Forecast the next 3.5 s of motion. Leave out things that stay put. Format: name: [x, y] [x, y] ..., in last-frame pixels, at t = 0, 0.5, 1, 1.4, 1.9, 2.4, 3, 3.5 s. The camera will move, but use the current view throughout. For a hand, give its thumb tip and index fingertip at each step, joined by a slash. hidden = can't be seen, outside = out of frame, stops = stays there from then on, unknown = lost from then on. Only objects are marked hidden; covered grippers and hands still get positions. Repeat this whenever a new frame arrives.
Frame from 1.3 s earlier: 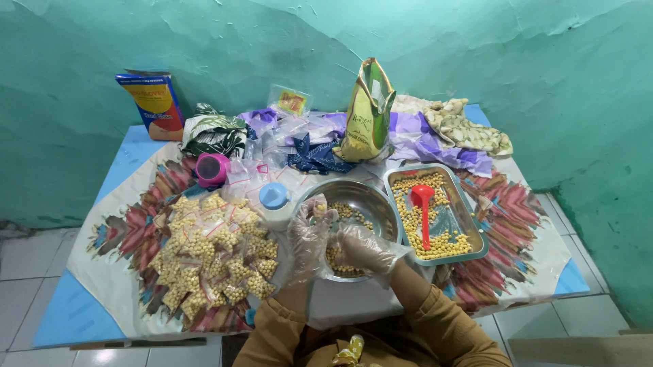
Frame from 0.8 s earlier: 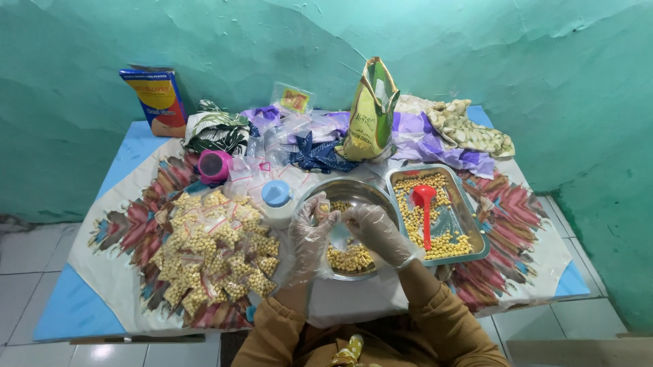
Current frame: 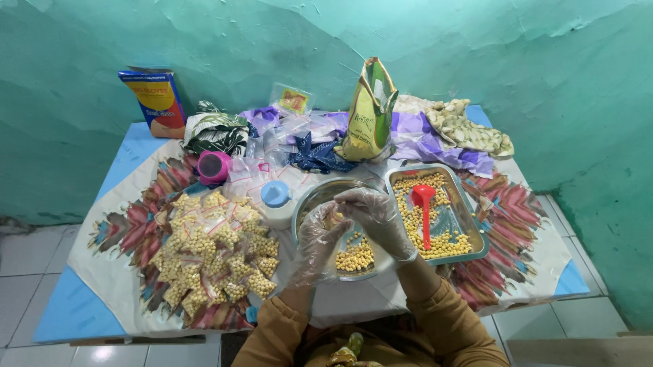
small clear plastic bag of yellow snack balls: [335, 216] [332, 220] [332, 218] [337, 219] [335, 217] [336, 220] [305, 234] hidden
left hand: [367, 217]/[350, 200] [366, 216]/[348, 199] [359, 217]/[346, 199] [363, 220]/[359, 208] [357, 221]/[350, 210] [349, 211]/[352, 210] [306, 220]/[319, 227] [256, 237]/[269, 245]
right hand: [338, 209]/[334, 198] [335, 214]/[331, 204] [340, 214]/[332, 207] [343, 220]/[343, 218] [345, 216]/[344, 216] [344, 213]/[348, 214] [308, 224]/[317, 237] [254, 246]/[253, 246]

